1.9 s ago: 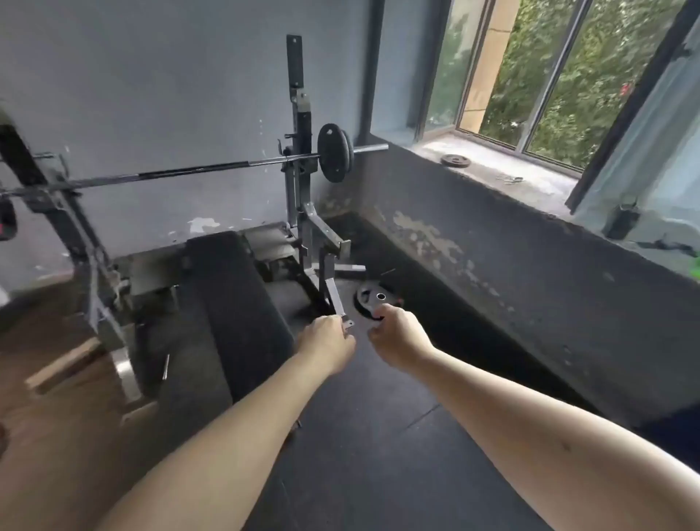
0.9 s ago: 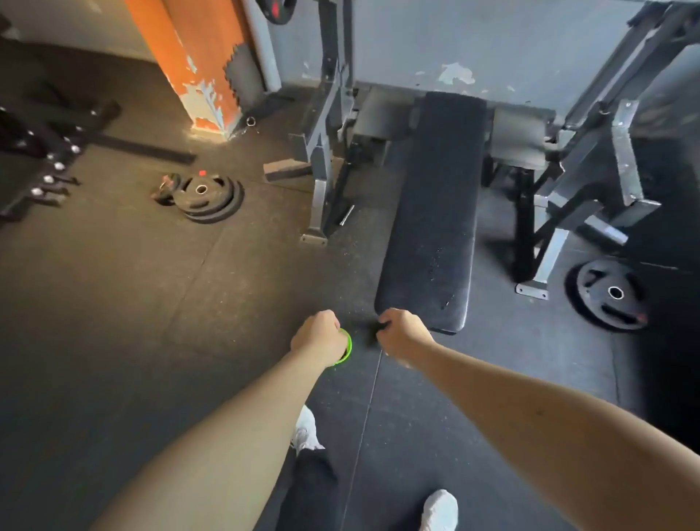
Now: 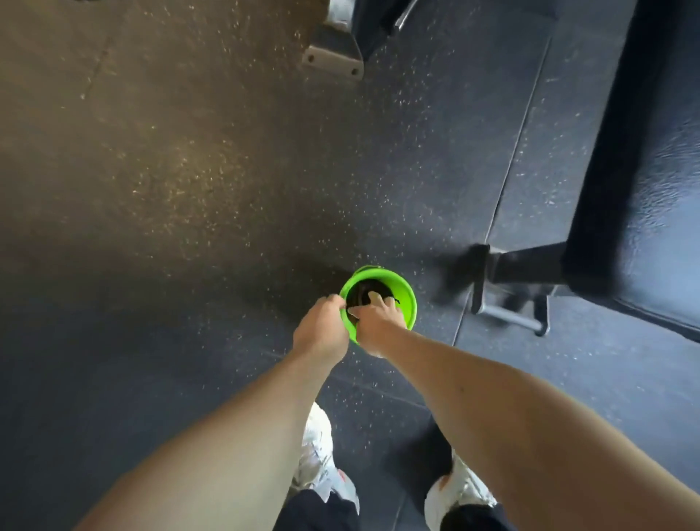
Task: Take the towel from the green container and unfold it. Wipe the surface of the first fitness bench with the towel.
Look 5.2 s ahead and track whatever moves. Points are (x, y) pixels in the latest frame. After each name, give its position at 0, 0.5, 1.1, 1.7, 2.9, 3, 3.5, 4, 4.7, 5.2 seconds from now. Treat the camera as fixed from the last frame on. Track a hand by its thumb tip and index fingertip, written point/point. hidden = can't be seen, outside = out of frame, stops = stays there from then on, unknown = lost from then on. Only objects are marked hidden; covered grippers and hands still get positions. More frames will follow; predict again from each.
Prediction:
brown towel: (367, 296) (361, 307) hidden hidden hidden hidden hidden hidden outside outside
right hand: (367, 334)/(351, 310) (369, 317)/(368, 303) unknown

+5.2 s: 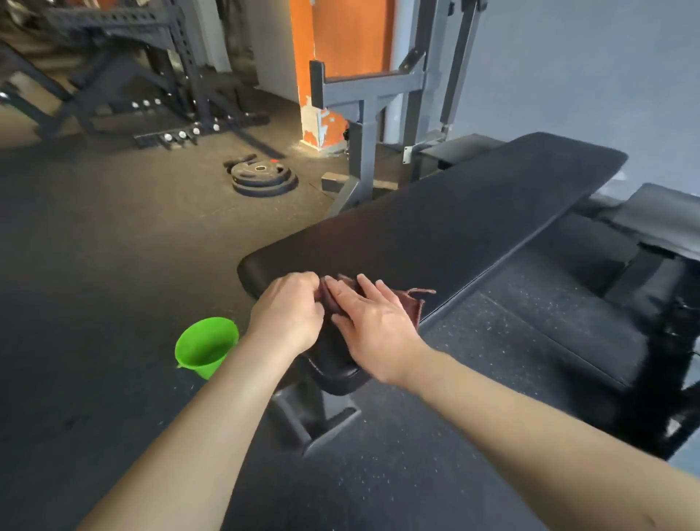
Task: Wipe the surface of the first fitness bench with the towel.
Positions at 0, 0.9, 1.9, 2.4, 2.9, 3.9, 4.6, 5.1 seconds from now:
brown towel: (372, 303) (419, 295) (400, 304) (371, 324) (360, 325) (355, 285) (305, 287) (300, 270)
left hand: (317, 301)/(317, 302) (309, 342)/(306, 336) (301, 331)/(307, 337) (302, 320)/(311, 329) (293, 311)/(305, 312) (263, 301)/(277, 303) (241, 282)/(254, 270) (230, 284)/(232, 261)
right hand: (338, 310)/(330, 273) (403, 312)/(393, 287) (418, 331)/(382, 308) (371, 357)/(335, 328) (347, 359)/(309, 328) (338, 307)/(305, 271) (291, 309)/(259, 283) (277, 289)/(259, 253)

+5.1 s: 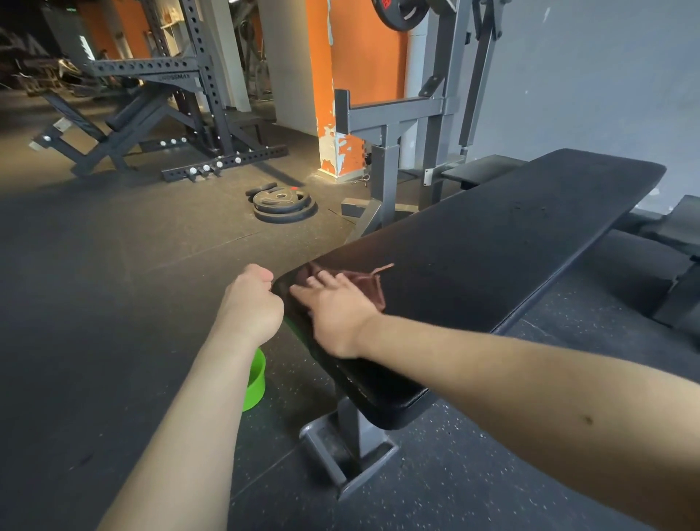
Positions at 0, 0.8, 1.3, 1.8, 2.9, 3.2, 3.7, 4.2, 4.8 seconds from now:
brown towel: (340, 289) (318, 270) (372, 246) (388, 261) (404, 352) (417, 331) (407, 300) (354, 339) (352, 252)
left hand: (267, 304)/(268, 280) (276, 299)/(274, 287) (315, 295)/(287, 285) (275, 303)/(276, 310) (357, 300)/(353, 272) (341, 308)/(334, 292) (311, 299)/(311, 307) (269, 299)/(265, 278) (287, 292)/(275, 273)
right hand: (317, 309)/(296, 272) (308, 286)/(284, 261) (358, 262)/(344, 239) (370, 280)/(350, 248) (400, 317)/(404, 277) (355, 351)/(363, 312) (372, 311)/(365, 288) (326, 359)/(310, 325) (318, 267)/(323, 245)

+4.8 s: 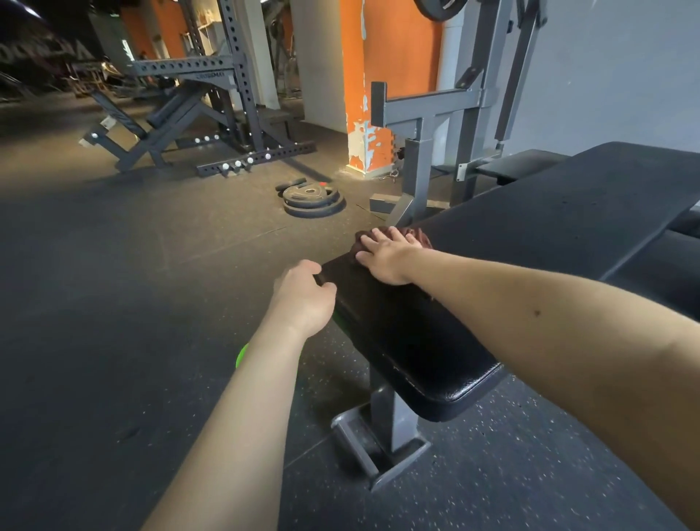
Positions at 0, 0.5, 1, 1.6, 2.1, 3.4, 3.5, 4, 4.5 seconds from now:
brown towel: (392, 244) (436, 245) (442, 305) (495, 311) (518, 315) (519, 288) (512, 298) (532, 257) (538, 246)
left hand: (330, 280)/(317, 262) (376, 283)/(361, 268) (384, 286)/(379, 283) (454, 316)/(442, 313) (476, 326)/(463, 295) (484, 341)/(462, 304) stops
right hand: (358, 258)/(362, 237) (411, 251)/(407, 238) (430, 322)/(411, 297) (484, 325)/(466, 304) (493, 336)/(477, 314) (494, 297)/(478, 283) (491, 307)/(468, 294) (492, 264)/(485, 255) (505, 249)/(500, 231)

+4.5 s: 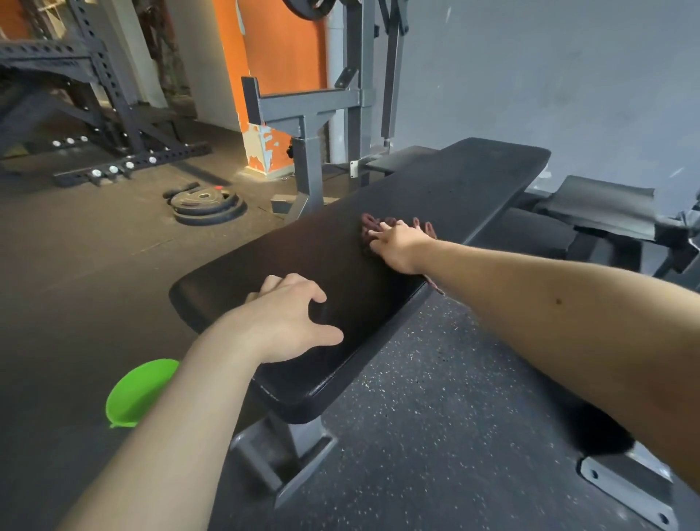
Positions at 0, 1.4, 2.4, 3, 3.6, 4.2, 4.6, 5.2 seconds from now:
brown towel: (397, 233) (340, 225) (352, 207) (349, 204) (334, 215) (377, 227) (412, 238) (439, 238)
left hand: (341, 331)/(326, 298) (317, 283)/(280, 250) (302, 255)/(268, 224) (302, 251)/(269, 231) (296, 266)/(271, 250) (359, 258)/(331, 248) (374, 257)/(359, 259) (407, 249)/(391, 252)
right hand: (368, 238)/(366, 221) (322, 240)/(309, 221) (308, 214)/(314, 198) (328, 212)/(318, 202) (317, 225)/(304, 214) (358, 240)/(341, 228) (382, 250)/(367, 236) (424, 258)/(411, 252)

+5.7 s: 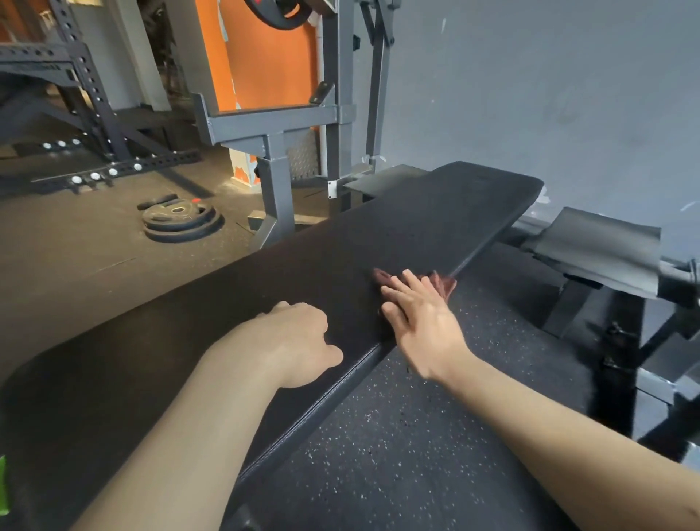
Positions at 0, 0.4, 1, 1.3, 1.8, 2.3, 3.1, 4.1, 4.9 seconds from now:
brown towel: (413, 288) (416, 285) (398, 290) (409, 292) (349, 307) (351, 307) (386, 289) (410, 242) (341, 256)
left hand: (339, 344)/(325, 324) (340, 328)/(324, 311) (337, 324)/(322, 308) (326, 321)/(314, 302) (339, 270)/(332, 270) (319, 274)/(315, 278) (345, 320)/(301, 287) (312, 310)/(268, 277) (299, 301)/(265, 276)
right hand: (389, 302)/(381, 294) (409, 285)/(400, 282) (388, 296)/(380, 288) (364, 288)/(363, 288) (378, 232)/(333, 264) (370, 282)/(376, 280) (349, 298)/(349, 274) (384, 244)/(385, 233) (315, 270)/(310, 257)

